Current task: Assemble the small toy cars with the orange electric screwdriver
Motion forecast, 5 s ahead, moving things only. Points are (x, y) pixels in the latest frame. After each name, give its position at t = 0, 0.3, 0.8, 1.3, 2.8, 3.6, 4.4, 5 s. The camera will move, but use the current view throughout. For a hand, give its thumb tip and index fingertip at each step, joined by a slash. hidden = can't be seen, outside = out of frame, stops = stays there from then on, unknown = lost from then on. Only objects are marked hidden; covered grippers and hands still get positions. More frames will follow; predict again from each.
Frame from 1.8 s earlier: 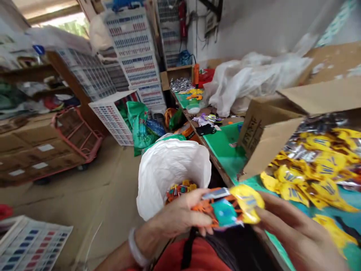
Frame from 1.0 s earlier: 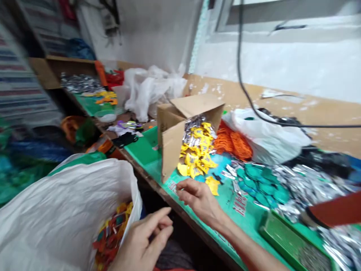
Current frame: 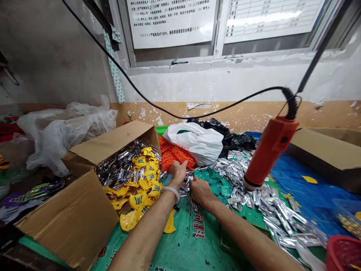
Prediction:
orange lattice toy car frame: hidden hidden hidden hidden (191, 209) (193, 233) (197, 235) (194, 230)
teal plastic car window piece: hidden hidden hidden hidden (205, 228) (205, 240) (209, 239) (206, 240)
right hand: (188, 191)/(189, 184) (188, 191)/(190, 185) (193, 190)/(194, 185) (199, 190)/(197, 194) (206, 228)/(207, 234) (206, 239)/(202, 229) (204, 250)/(205, 228) (201, 250)/(203, 229)

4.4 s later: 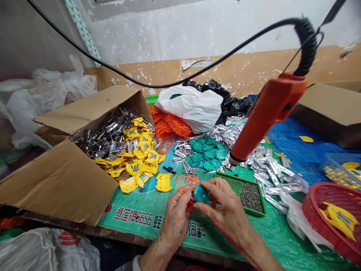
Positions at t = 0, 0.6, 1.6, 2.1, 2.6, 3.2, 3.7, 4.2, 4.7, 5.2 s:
orange electric screwdriver: (266, 118) (266, 118) (266, 118) (266, 118) (266, 118) (266, 118) (254, 132) (252, 141) stops
orange lattice toy car frame: (190, 191) (187, 188) (189, 196) (188, 197) (190, 198) (207, 215) (206, 211) stops
teal plastic car window piece: (201, 193) (198, 194) (196, 201) (198, 203) (198, 205) (207, 210) stops
left hand: (192, 189)/(197, 191) (193, 191)/(196, 192) (199, 202)/(199, 194) (201, 202)/(199, 193) (203, 206)/(201, 198) (211, 211)/(212, 204) (211, 208)/(211, 201) stops
right hand: (195, 202)/(197, 186) (194, 202)/(195, 187) (196, 207)/(197, 195) (198, 211)/(195, 197) (200, 215)/(197, 200) (263, 155)/(288, 130) (223, 144)/(230, 135) (224, 150)/(230, 149) (223, 151)/(229, 152) (225, 151)/(231, 149)

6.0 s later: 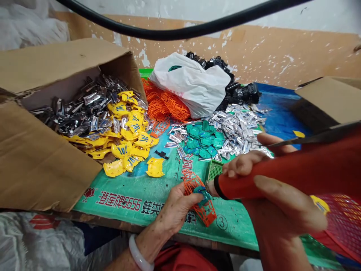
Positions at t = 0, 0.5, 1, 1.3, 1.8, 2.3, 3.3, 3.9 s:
orange electric screwdriver: (302, 172) (294, 169) hidden (354, 149) (282, 134) (282, 134) (295, 132) (328, 160)
orange lattice toy car frame: (200, 199) (200, 199) (197, 203) (199, 197) (201, 196) (201, 195) (197, 191) (196, 189)
teal plastic car window piece: (202, 195) (201, 196) (200, 198) (202, 194) (202, 192) (201, 191) (197, 186) (196, 185)
left hand: (205, 197)/(206, 188) (206, 198)/(208, 192) (205, 200)/(208, 195) (206, 193)/(206, 188) (205, 195)/(204, 187) (203, 194)/(202, 185) (200, 188)/(197, 179) (198, 187)/(197, 177)
right hand: (256, 173)/(262, 138) (252, 179)/(257, 144) (233, 190)/(244, 162) (259, 153)/(277, 129) (233, 142)/(239, 143) (232, 142)/(239, 143) (242, 140)/(253, 133) (258, 166)/(274, 141)

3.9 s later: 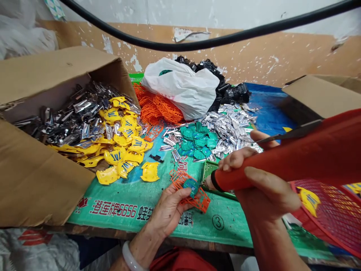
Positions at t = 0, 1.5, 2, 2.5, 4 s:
orange electric screwdriver: (296, 157) (294, 159) hidden hidden (320, 162)
left hand: (192, 188)/(191, 179) (196, 191)/(194, 179) (199, 193)/(197, 181) (193, 189)/(193, 181) (192, 191)/(191, 183)
right hand: (244, 165)/(257, 140) (235, 166)/(242, 151) unknown

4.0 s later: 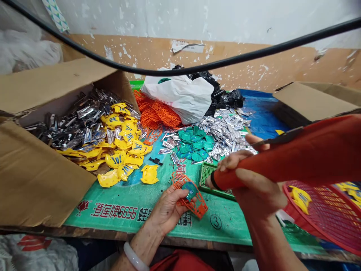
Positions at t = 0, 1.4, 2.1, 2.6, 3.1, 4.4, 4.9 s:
orange electric screwdriver: (293, 158) (245, 138) (270, 165) (263, 167) (264, 171) (278, 145) (271, 109)
left hand: (190, 191)/(189, 184) (190, 188)/(190, 184) (190, 187)/(190, 184) (189, 186)/(190, 185) (190, 187)/(192, 186) (193, 194)/(192, 185) (189, 203)/(189, 187)
right hand: (234, 165)/(247, 137) (210, 148)/(218, 147) (236, 175)/(242, 141) (231, 177)/(235, 145) (225, 183)/(231, 151) (232, 159)/(243, 136) (220, 160)/(251, 135)

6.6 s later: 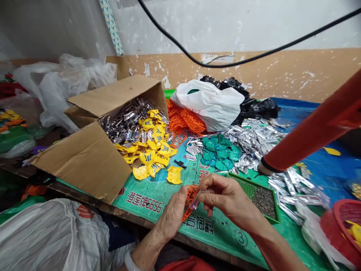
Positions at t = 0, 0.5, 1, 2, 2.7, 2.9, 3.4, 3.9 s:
orange lattice toy car frame: (190, 202) (205, 195) (210, 205) (214, 209) (215, 209) stops
small silver trim piece: (195, 205) (209, 206) (218, 212) (220, 221) (220, 218) (220, 217) (222, 220) hidden
left hand: (186, 184)/(204, 192) (212, 219)/(210, 211) (211, 224)/(213, 217) (211, 226)/(215, 219) (211, 227)/(215, 219) (213, 227)/(215, 220) (215, 230)/(217, 222) (213, 230)/(215, 223)
right hand: (195, 198)/(203, 196) (215, 207)/(210, 206) (226, 219)/(220, 228) (229, 230)/(220, 233) (229, 228)/(221, 233) (229, 228)/(222, 234) (229, 227)/(222, 231) (228, 230)/(218, 229)

